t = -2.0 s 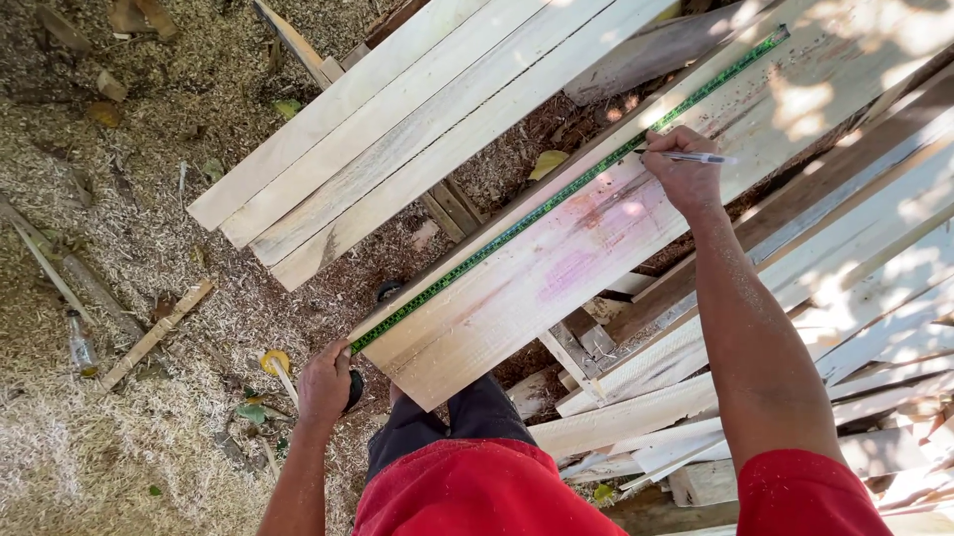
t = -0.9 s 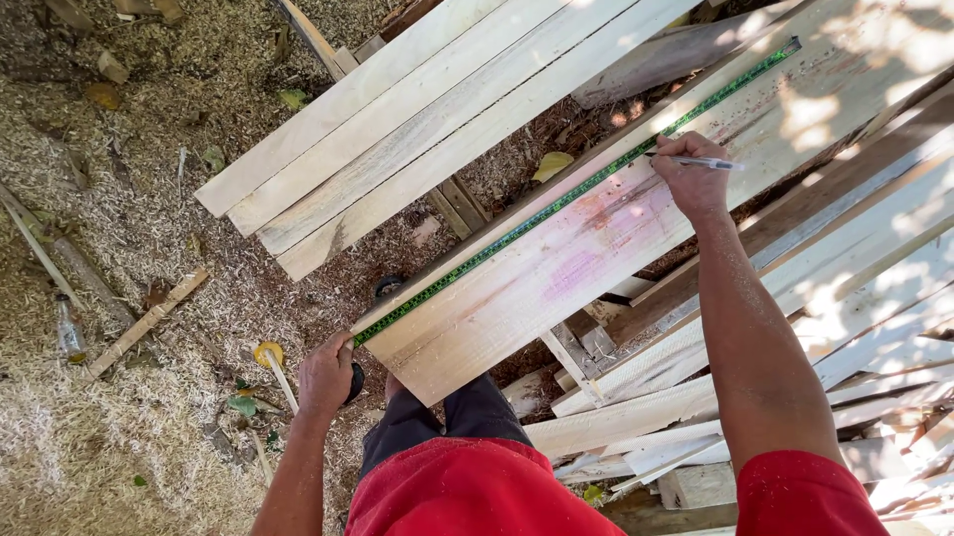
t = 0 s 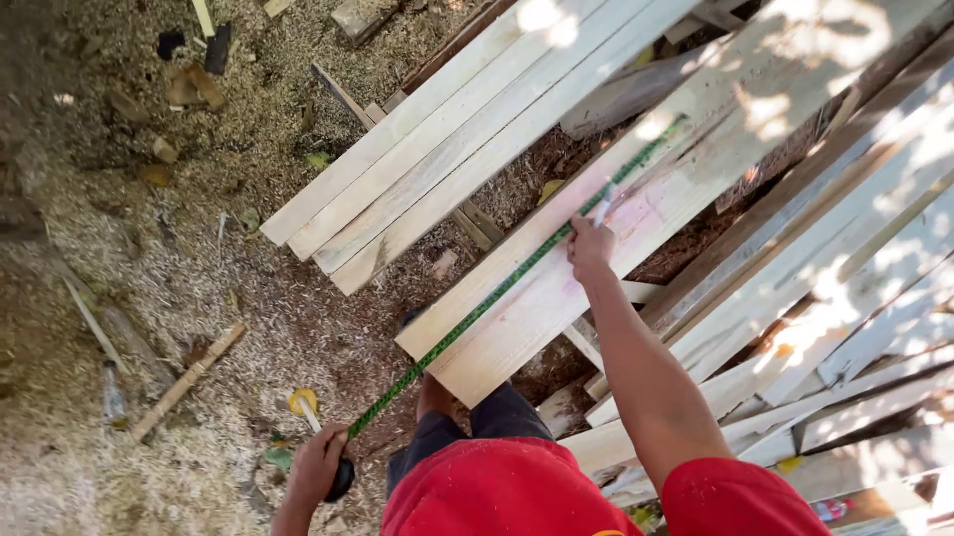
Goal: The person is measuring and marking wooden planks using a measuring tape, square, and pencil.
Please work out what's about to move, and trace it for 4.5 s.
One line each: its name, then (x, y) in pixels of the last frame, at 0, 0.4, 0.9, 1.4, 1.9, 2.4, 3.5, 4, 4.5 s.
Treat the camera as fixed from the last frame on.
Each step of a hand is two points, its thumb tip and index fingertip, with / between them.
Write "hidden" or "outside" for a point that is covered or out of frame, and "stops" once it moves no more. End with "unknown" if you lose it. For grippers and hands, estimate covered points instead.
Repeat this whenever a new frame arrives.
black tape measure with green tape: (341, 478) (336, 460) (331, 453) (329, 450) (335, 460) (365, 431) (406, 401) stops
clear ballpoint pen: (604, 205) (556, 228) (552, 217) (554, 222) (555, 235) (548, 238) stops
left hand: (343, 434)/(346, 429) (347, 420)/(344, 414) (344, 413)/(340, 406) (341, 412)/(338, 407) (337, 424)/(341, 417) (375, 394)/(370, 398) (409, 369)/(410, 360) (411, 370)/(413, 359) (415, 368)/(420, 365)
right hand: (574, 215)/(573, 228) (532, 239)/(532, 249) (532, 237)/(538, 250) (535, 237)/(538, 249) (543, 252)/(560, 266) (530, 239)/(542, 261) stops

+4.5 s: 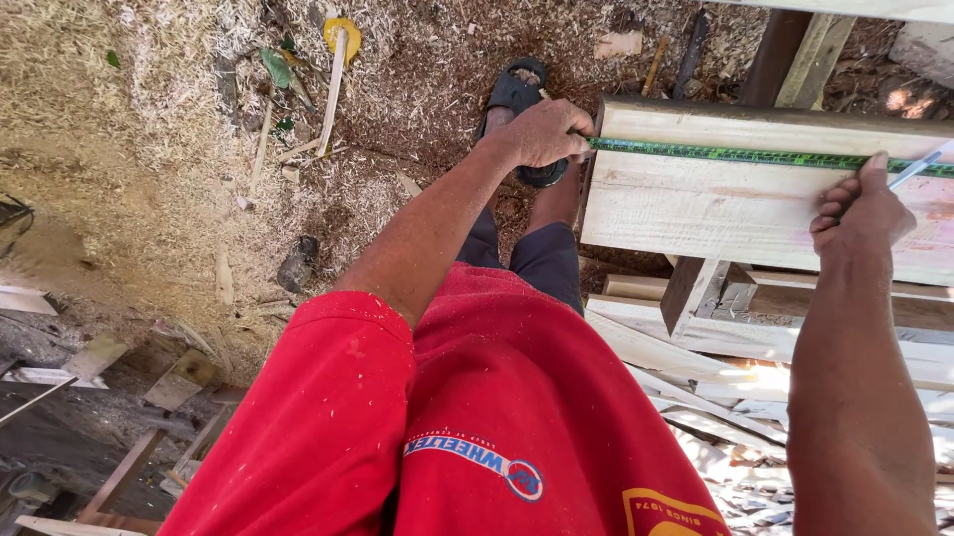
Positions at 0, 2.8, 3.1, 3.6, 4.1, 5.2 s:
black tape measure with green tape: (543, 171) (280, 337) (247, 372) (192, 406) (111, 390) outside
clear ballpoint pen: (914, 168) hidden outside outside outside outside
left hand: (593, 146)/(591, 145) (248, 332)/(255, 324) (219, 370)/(223, 361) (178, 411)/(183, 403) (105, 397)/(108, 390) outside

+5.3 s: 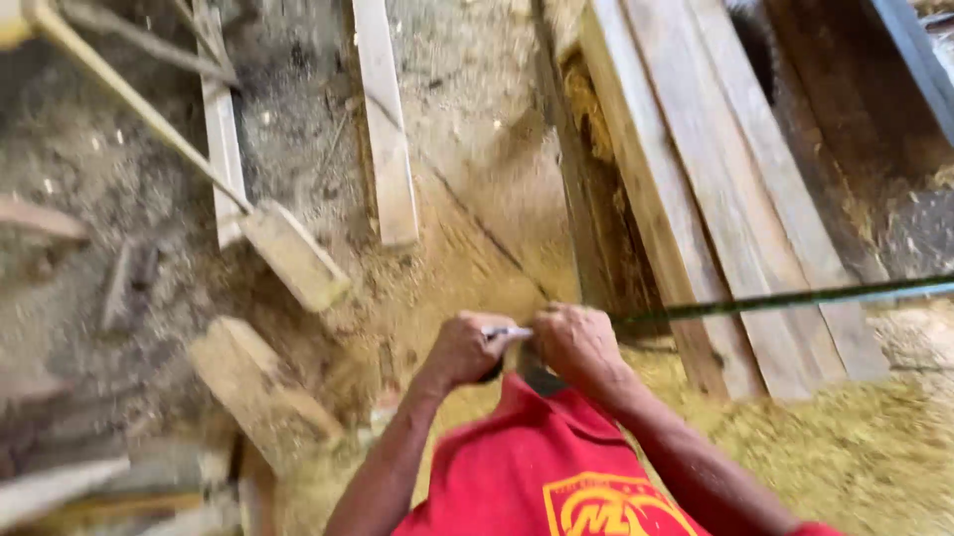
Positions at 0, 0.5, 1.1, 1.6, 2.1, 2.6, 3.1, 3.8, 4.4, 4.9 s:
black tape measure with green tape: (489, 368) (562, 195) (618, 44) outside outside outside outside outside outside outside
clear ballpoint pen: (508, 333) (585, 184) (669, 42) outside outside outside outside outside outside outside
left hand: (515, 338)/(518, 338) (581, 179)/(587, 179) (654, 36)/(661, 46) outside outside outside outside outside outside outside
right hand: (535, 338)/(541, 341) (602, 191)/(607, 194) (666, 43)/(675, 58) outside/(690, 8) outside outside outside/(711, 3) outside/(714, 3) outside outside

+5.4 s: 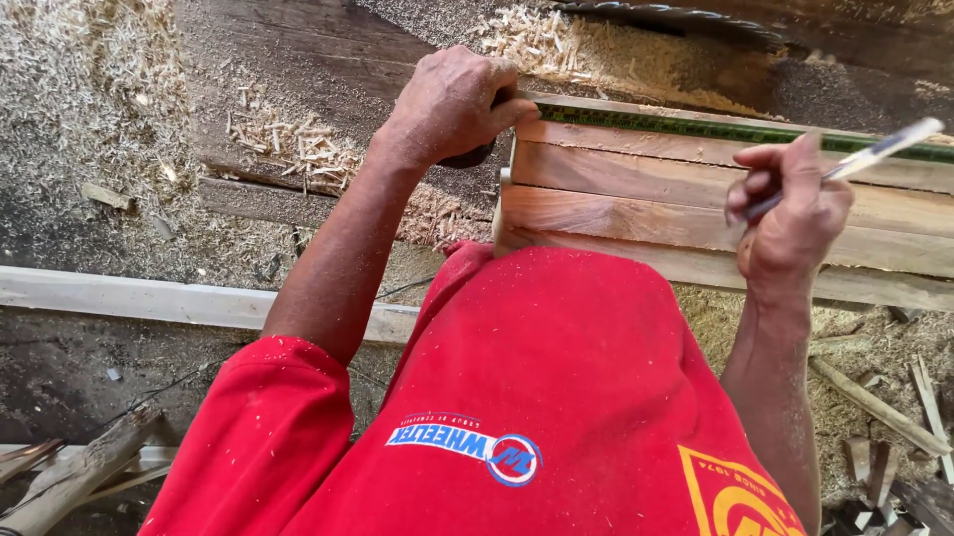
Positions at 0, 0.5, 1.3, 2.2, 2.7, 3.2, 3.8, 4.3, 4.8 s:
black tape measure with green tape: (468, 153) (468, 156) (466, 155) (465, 155) (464, 156) (463, 155) (463, 153) (451, 147) (446, 139)
clear ballpoint pen: (850, 164) (727, 182) (680, 187) (679, 187) (676, 187) (679, 188) (682, 188) (942, 306) outside
right hand: (813, 135)/(757, 165) (701, 149)/(669, 143) (629, 142)/(640, 144) (626, 140)/(637, 144) (625, 140)/(634, 144) (626, 141)/(636, 145) (631, 143)/(640, 144) (933, 243)/(951, 247) outside

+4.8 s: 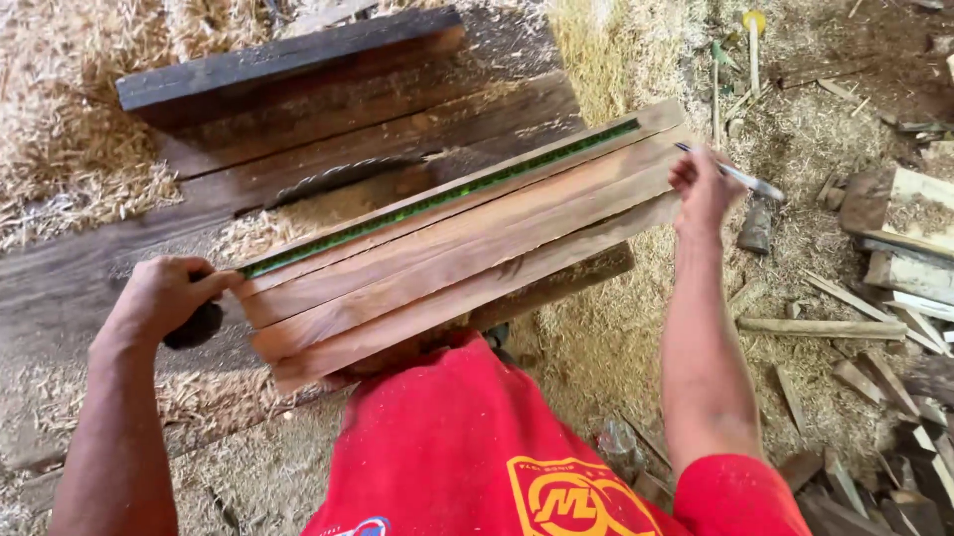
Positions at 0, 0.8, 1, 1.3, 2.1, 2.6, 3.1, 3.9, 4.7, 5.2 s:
black tape measure with green tape: (194, 325) (191, 326) (199, 328) (239, 402) (139, 376) (159, 267) (190, 36) (290, 20) stops
clear ballpoint pen: (735, 174) (684, 130) (736, 124) (772, 206) (595, 192) (592, 197) (591, 208) (568, 194) (631, 244) (678, 217)
panel of four reddish wooden planks: (474, 250) (474, 250) (474, 250) (474, 250) (488, 235) (505, 234) (512, 225) (478, 226) (515, 222) (515, 222)
metal try square with black handle: hidden hidden hidden hidden hidden hidden hidden outside (604, 171) (641, 161)
left hand: (235, 279)/(221, 284) (238, 278)/(219, 287) (239, 282)/(220, 289) (270, 348)/(260, 353) (149, 318)/(132, 291) (183, 220)/(151, 202) outside outside (634, 196)/(629, 140) (616, 124)/(613, 95)
right hand: (698, 145)/(696, 149) (653, 122)/(653, 118) (689, 107)/(691, 104) (735, 179)/(719, 189) (589, 195)/(588, 214) (590, 204)/(591, 221) (586, 209)/(590, 235) (570, 191)/(572, 210) (622, 254)/(615, 248) (663, 240)/(650, 254)

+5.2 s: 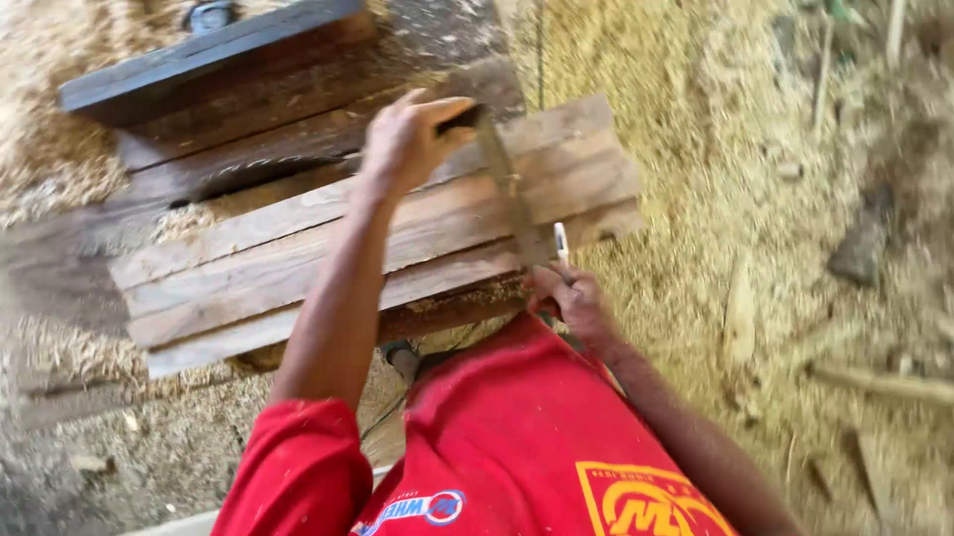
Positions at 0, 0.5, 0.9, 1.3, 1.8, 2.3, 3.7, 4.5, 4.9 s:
clear ballpoint pen: (562, 250) (588, 237) (597, 233) (595, 230) (597, 229) (597, 225) (603, 167) (629, 219) (623, 217)
metal try square with black handle: (507, 179) (546, 178) stops
left hand: (469, 132)/(466, 97) (513, 113)/(514, 95) (516, 115)/(512, 92) (516, 113)/(511, 97) (520, 125)/(512, 93) (552, 226)/(524, 107) stops
right hand: (534, 278)/(524, 290) (566, 258)/(564, 280) (572, 252)/(563, 270) (572, 253)/(562, 269) (573, 253)/(564, 268) (586, 241)/(575, 264) (565, 158)/(563, 156) (587, 205)/(584, 200) (585, 205)/(580, 198)

